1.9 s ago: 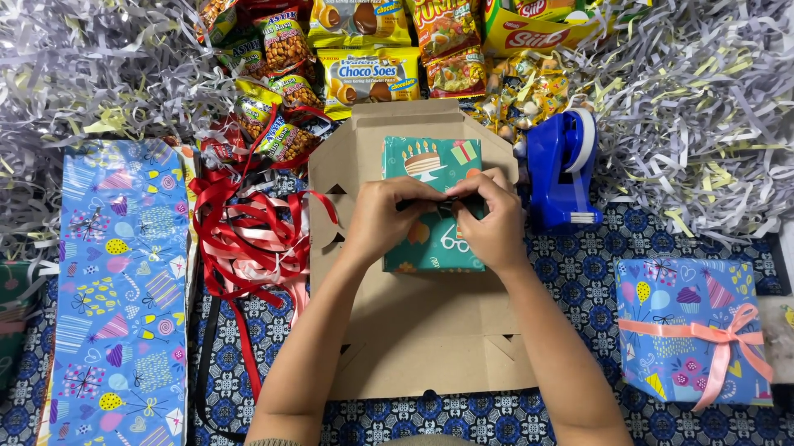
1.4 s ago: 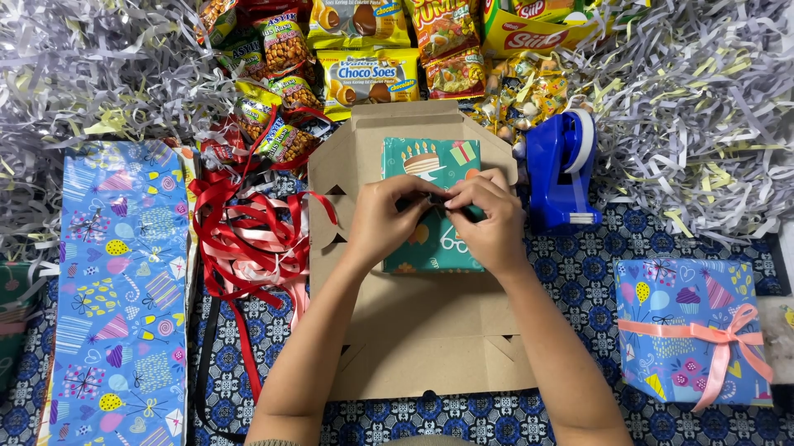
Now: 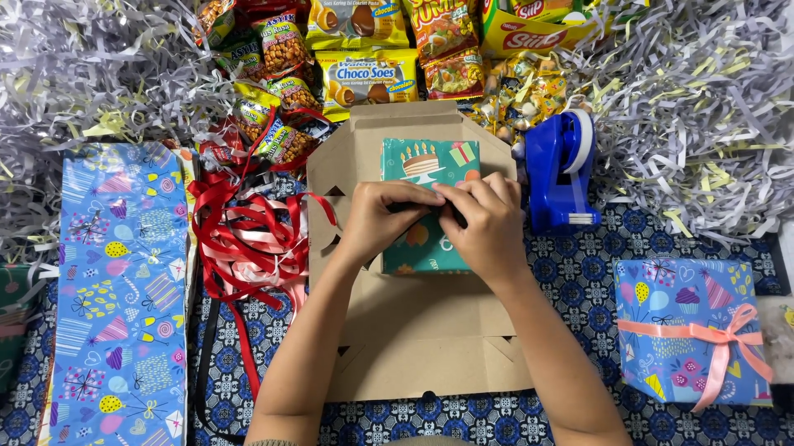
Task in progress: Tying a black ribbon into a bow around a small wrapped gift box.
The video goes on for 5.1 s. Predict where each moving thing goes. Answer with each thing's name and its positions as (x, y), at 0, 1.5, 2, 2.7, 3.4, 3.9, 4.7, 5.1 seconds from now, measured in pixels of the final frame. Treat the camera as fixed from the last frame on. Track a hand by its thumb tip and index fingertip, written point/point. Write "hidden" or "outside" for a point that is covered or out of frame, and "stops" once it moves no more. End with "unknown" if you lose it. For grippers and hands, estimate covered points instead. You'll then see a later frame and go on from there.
black ribbon: (434, 203) (431, 196) (430, 193) (432, 196) (434, 200) (436, 196) (448, 195) (450, 195)
left hand: (427, 209)/(441, 200) (398, 199)/(401, 201) (411, 207)/(412, 188) (404, 196)/(405, 193) (390, 200)/(392, 198) (404, 203)/(393, 171) (436, 199)/(444, 193) (431, 199)/(441, 195)
right hand: (446, 202)/(436, 187) (473, 192)/(473, 192) (453, 190)/(456, 176) (467, 185)/(461, 187) (477, 183)/(482, 200) (491, 175)/(482, 170) (470, 225)/(463, 215) (476, 220)/(473, 218)

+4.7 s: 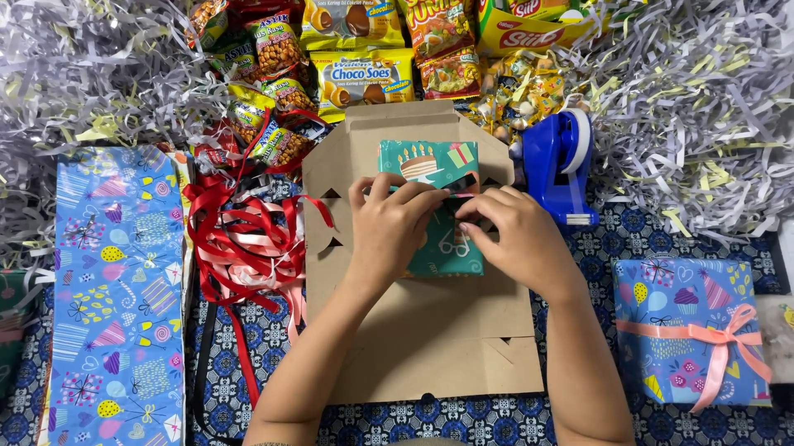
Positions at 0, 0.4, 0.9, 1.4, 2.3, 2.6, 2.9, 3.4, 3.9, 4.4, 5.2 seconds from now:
black ribbon: (447, 197) (449, 197) (450, 198) (449, 199) (424, 201) (424, 202) (424, 204) (421, 204) (425, 198) (421, 200) (437, 202)
left hand: (435, 202)/(442, 196) (430, 202)/(439, 198) (431, 204)/(438, 199) (429, 204)/(437, 199) (418, 219)/(406, 199) (412, 211)/(409, 202) (406, 215)/(409, 207) (396, 217)/(403, 211) (409, 214)/(413, 198) (406, 212)/(404, 198) (409, 221)/(406, 192)
right hand: (469, 228)/(462, 217) (475, 222)/(472, 220) (481, 223)/(478, 223) (476, 239)/(474, 243) (442, 203)/(435, 197) (439, 202)/(432, 198) (437, 200)/(436, 203) (439, 202)/(439, 206) (438, 203)/(434, 201) (437, 197)/(432, 198) (473, 212)/(471, 191)

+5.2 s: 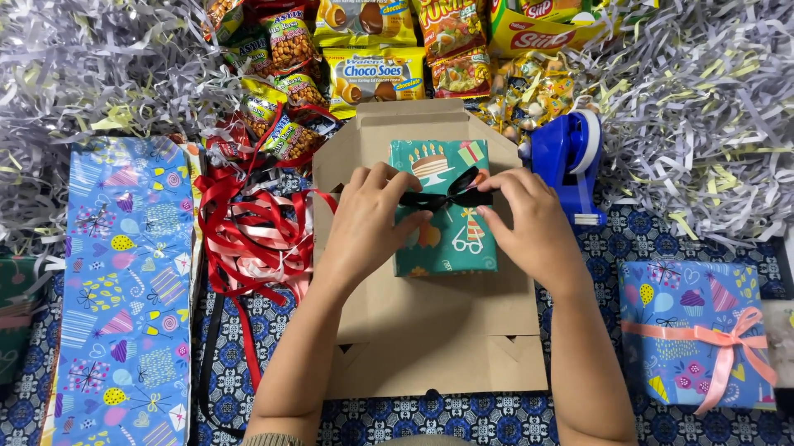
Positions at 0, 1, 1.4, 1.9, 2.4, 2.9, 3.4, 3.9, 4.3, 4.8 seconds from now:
left hand: (418, 218)/(416, 189) (439, 254)/(441, 232) (421, 231)/(419, 208) (424, 226)/(424, 199) (433, 211)/(435, 198) (421, 187)/(439, 191) (438, 192)/(453, 197) (431, 173)/(452, 189) (419, 169)/(433, 146) (452, 200)/(450, 197)
right hand: (483, 210)/(482, 189) (476, 239)/(470, 229) (476, 237)/(471, 232) (475, 236)/(465, 215) (468, 233)/(446, 198) (449, 239)/(453, 225) (461, 235)/(460, 228) (454, 243)/(451, 236) (484, 211)/(482, 195) (477, 218)/(475, 210)

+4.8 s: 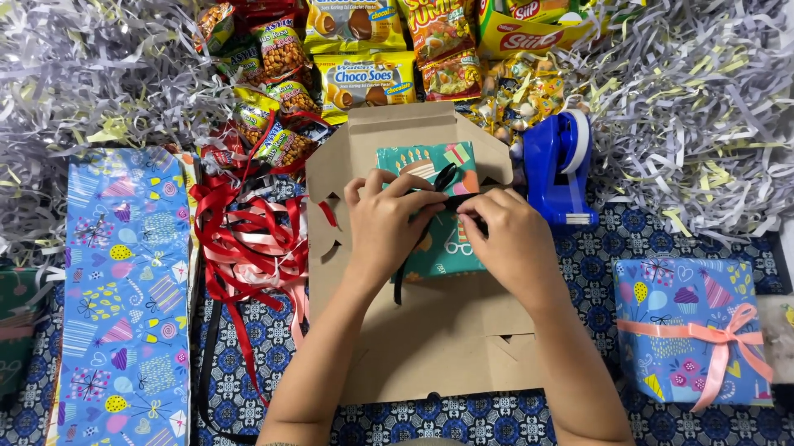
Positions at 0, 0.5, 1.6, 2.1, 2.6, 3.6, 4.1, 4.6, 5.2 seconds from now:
black ribbon: (444, 201) (444, 203) (426, 200) (426, 198) (433, 198) (433, 198) (433, 200) stops
left hand: (441, 203)/(440, 200) (429, 199)/(435, 205) (409, 197)/(409, 196) (407, 182)/(404, 188) (418, 196)/(419, 184) (410, 186)/(390, 178) (409, 190)/(398, 186) (414, 197)/(408, 193) (412, 221)/(416, 218)
right hand: (467, 220)/(465, 212) (460, 239)/(458, 237) (438, 214)/(432, 206) (444, 216)/(435, 206) (460, 192)/(457, 163) (458, 195)/(473, 191) (459, 196)/(479, 187) (468, 222)/(479, 188) (461, 242)/(451, 230)

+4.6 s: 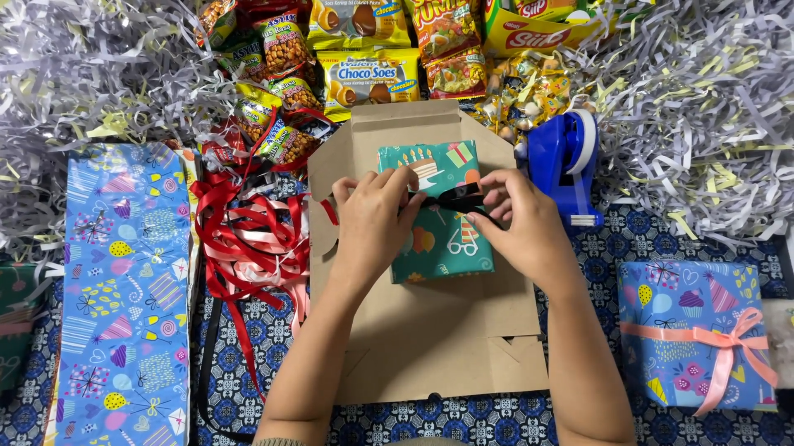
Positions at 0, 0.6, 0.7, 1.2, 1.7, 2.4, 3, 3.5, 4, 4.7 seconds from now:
left hand: (418, 194)/(412, 190) (416, 218)/(420, 215) (419, 222)/(425, 216) (424, 230)/(427, 206) (413, 210)/(415, 203) (414, 199)/(404, 191) (416, 202)/(419, 197) (415, 203)/(418, 198) (415, 203)/(417, 199) (434, 207)/(428, 201)
right hand: (473, 220)/(484, 186) (465, 240)/(455, 228) (465, 242)/(455, 230) (464, 246)/(452, 232) (464, 238)/(456, 216) (474, 188)/(471, 160) (468, 192)/(459, 182) (466, 191)/(458, 182) (464, 192)/(456, 182) (461, 193)/(451, 187)

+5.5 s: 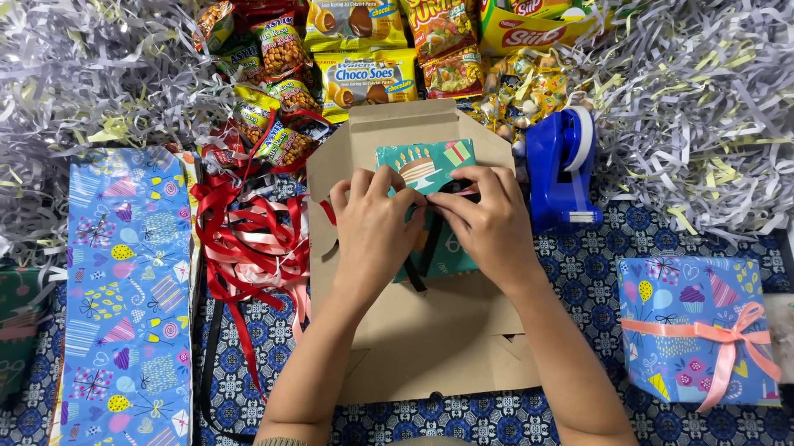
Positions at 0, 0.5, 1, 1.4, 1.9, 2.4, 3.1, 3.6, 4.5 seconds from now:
left hand: (416, 212)/(415, 206) (407, 215)/(408, 214) (410, 211)/(409, 179) (403, 209)/(403, 203) (397, 200)/(399, 199) (398, 206)/(402, 190) (409, 238)/(387, 236) (408, 255)/(409, 246) (405, 224)/(402, 220)
right hand: (435, 198)/(432, 197) (439, 197)/(439, 198) (458, 187)/(451, 163) (458, 193)/(457, 169) (465, 191)/(488, 182) (462, 201)/(486, 173) (470, 224)/(467, 209) (475, 238)/(465, 220) (483, 249)/(489, 237)

